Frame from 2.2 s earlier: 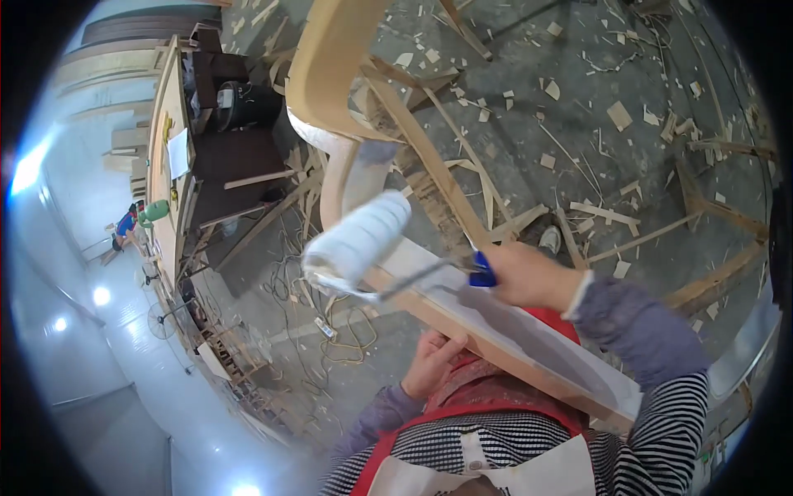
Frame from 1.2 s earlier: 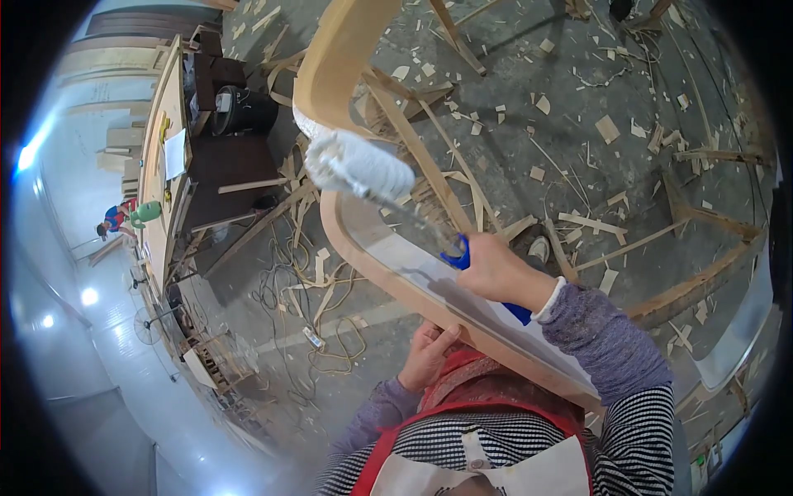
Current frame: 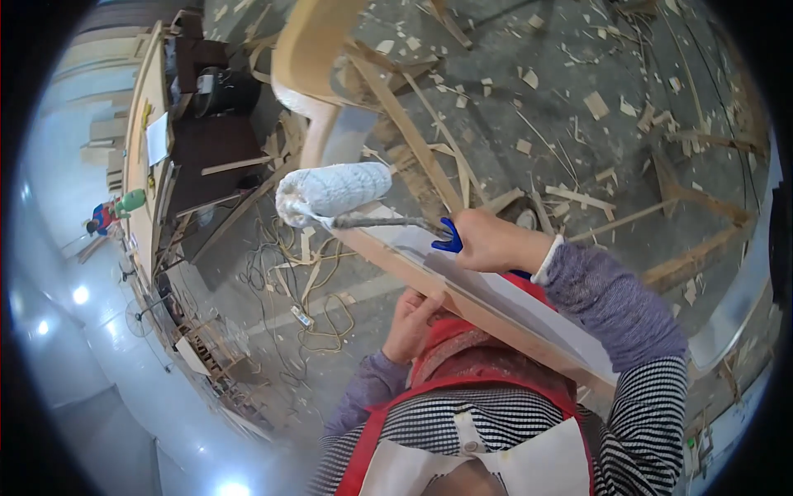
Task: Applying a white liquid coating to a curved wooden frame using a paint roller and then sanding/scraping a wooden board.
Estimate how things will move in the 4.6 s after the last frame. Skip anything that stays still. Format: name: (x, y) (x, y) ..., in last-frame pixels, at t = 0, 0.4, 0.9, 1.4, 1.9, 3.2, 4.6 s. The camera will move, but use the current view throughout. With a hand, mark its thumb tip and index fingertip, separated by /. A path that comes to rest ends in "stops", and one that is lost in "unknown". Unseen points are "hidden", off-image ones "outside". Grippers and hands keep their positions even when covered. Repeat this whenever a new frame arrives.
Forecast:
paint roller with blue handle: (337, 195) (519, 316) (396, 252) (458, 278) (641, 383) (349, 145) (389, 245)
left hand: (439, 297)/(447, 282) (430, 297)/(437, 282) (434, 303)/(441, 290) (421, 300)/(427, 285) (431, 292)/(440, 278) (443, 304)/(452, 288) (435, 305)/(444, 292)
right hand: (463, 256)/(457, 242) (607, 368)/(609, 352) (527, 303)/(529, 284) (570, 347)/(575, 332) (593, 457)/(602, 451) (496, 193)/(491, 174) (512, 307)/(517, 291)

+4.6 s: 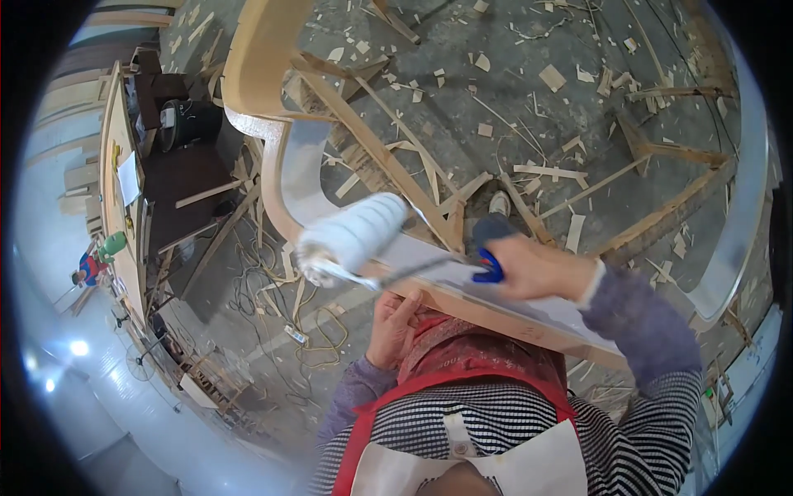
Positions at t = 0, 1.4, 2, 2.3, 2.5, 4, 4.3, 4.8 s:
paint roller with blue handle: (352, 241) (668, 332) (620, 341) (636, 323) (603, 325) (342, 206) (298, 187) (330, 237)
left hand: (411, 295)/(418, 282) (410, 268)/(421, 258) (409, 275)/(421, 273) (412, 237)/(417, 232) (404, 197)/(409, 192) (253, 234)/(258, 223) (282, 260)/(289, 245) (280, 256)/(281, 230)
right hand: (486, 285)/(489, 268) (600, 384)/(599, 390) (550, 406)/(560, 403) (534, 391)/(547, 387) (486, 388)/(503, 384) (456, 322)/(464, 305) (437, 241)/(433, 223) (486, 268)/(478, 254)

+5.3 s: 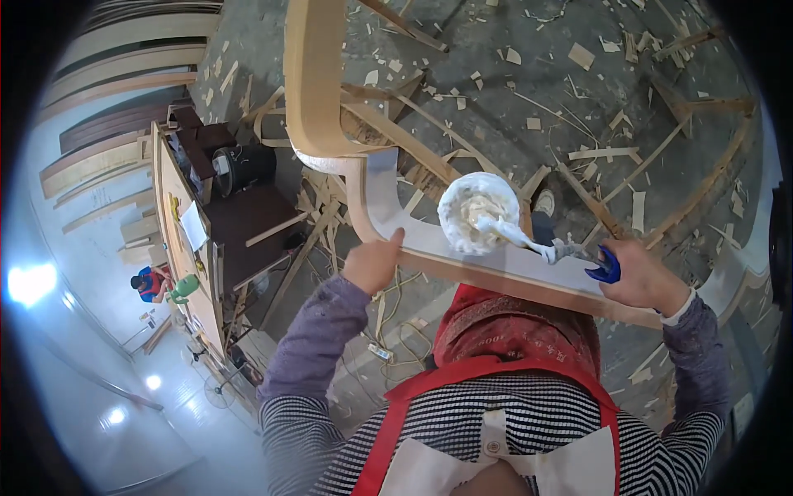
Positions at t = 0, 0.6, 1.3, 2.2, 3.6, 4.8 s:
paint roller with blue handle: (481, 217) (386, 242) (450, 110) (230, 214) outside hidden
left hand: (384, 257)/(397, 229) (359, 288)/(349, 276) (395, 347)/(384, 331) (329, 319)/(340, 301) (173, 92)/(179, 90) unknown
right hand: (606, 284)/(608, 263) (531, 275)/(529, 260) (545, 254)/(552, 247) (283, 336)/(286, 338) (184, 35)/(184, 39) unknown

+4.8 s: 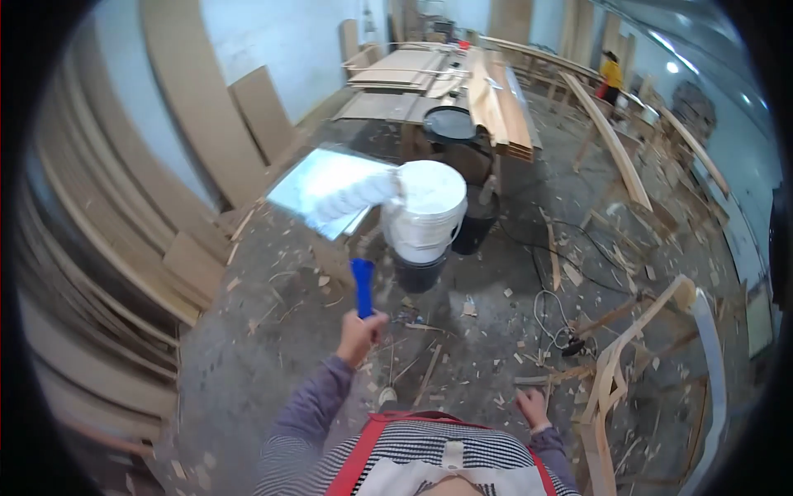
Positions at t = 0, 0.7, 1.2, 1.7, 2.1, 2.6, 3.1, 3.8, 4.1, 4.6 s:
paint roller with blue handle: (359, 201) (333, 205) stops
folded gray sandpaper sheet: hidden (493, 81) (493, 81) (493, 81) (493, 81) (493, 81) (493, 81) (484, 90) (510, 89) (516, 90)
left hand: (385, 318)/(381, 321) (382, 273)/(386, 280) (445, 231)/(446, 236) (487, 221)/(484, 225) (523, 203)/(521, 207) (538, 152)/(533, 153) (537, 142)/(534, 140) (533, 137)/(531, 136) (535, 132)/(529, 130) (532, 136)/(532, 137)
right hand: (519, 391)/(517, 400) (530, 372)/(530, 379) (553, 205)/(556, 208) (532, 140)/(535, 140) (530, 137)/(534, 136) (531, 132)/(534, 132) (506, 94)/(506, 94) (486, 94)/(485, 96) (519, 93)/(515, 95) (526, 95)/(519, 96)

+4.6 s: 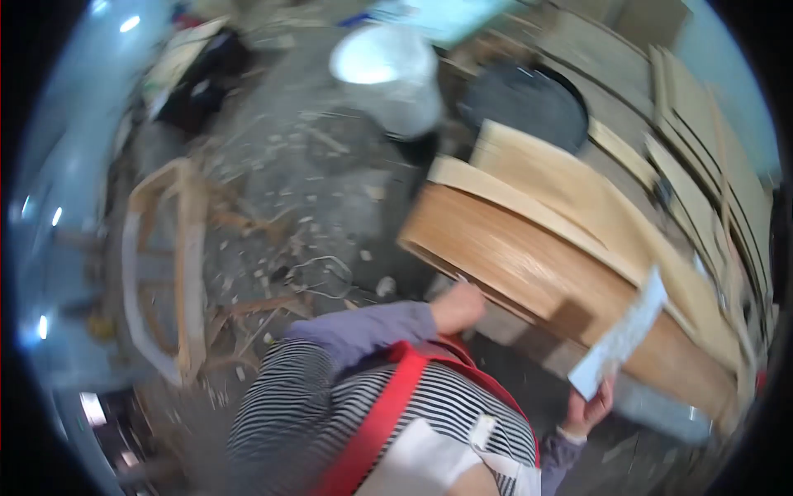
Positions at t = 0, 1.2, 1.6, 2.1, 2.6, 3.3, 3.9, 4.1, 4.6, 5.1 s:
folded gray sandpaper sheet: (619, 335) (238, 146) (205, 104) (184, 98) (168, 88) (148, 128) (133, 162) (131, 176) (126, 199) (121, 215)
small metal utility knife: (463, 281) (218, 160) (196, 139) (174, 130) (162, 136) (156, 173) (159, 180) (156, 179) (156, 179) hidden
left hand: (471, 314)/(468, 312) (218, 162)/(217, 163) (196, 145)/(196, 145) (174, 136)/(174, 135) (161, 143)/(162, 141) (158, 177)/(159, 177) (162, 182)/(162, 184) (157, 180)/(159, 183) (156, 179)/(157, 181) (130, 194)/(131, 194)
right hand: (603, 386)/(613, 360) (261, 140)/(261, 142) (223, 89)/(223, 95) (185, 96)/(187, 100) (167, 87)/(170, 90) (148, 125)/(148, 130) (132, 159)/(134, 164) (129, 171)/(132, 176) (124, 195)/(128, 199) (120, 211)/(122, 216)

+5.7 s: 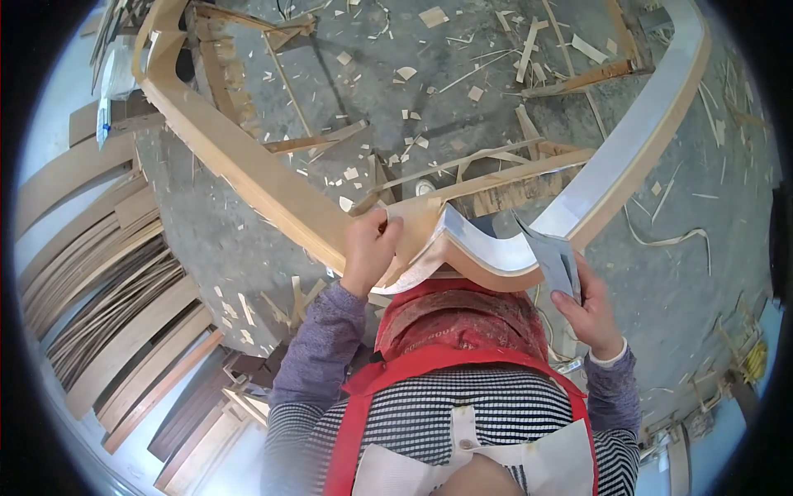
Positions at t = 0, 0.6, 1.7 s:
folded gray sandpaper sheet: (554, 260) (513, 232) (500, 181)
left hand: (398, 220)/(393, 232) (375, 209)/(372, 222) (415, 253)/(407, 243)
right hand: (553, 297)/(559, 244) (521, 269)/(517, 216) (521, 204)/(515, 185)

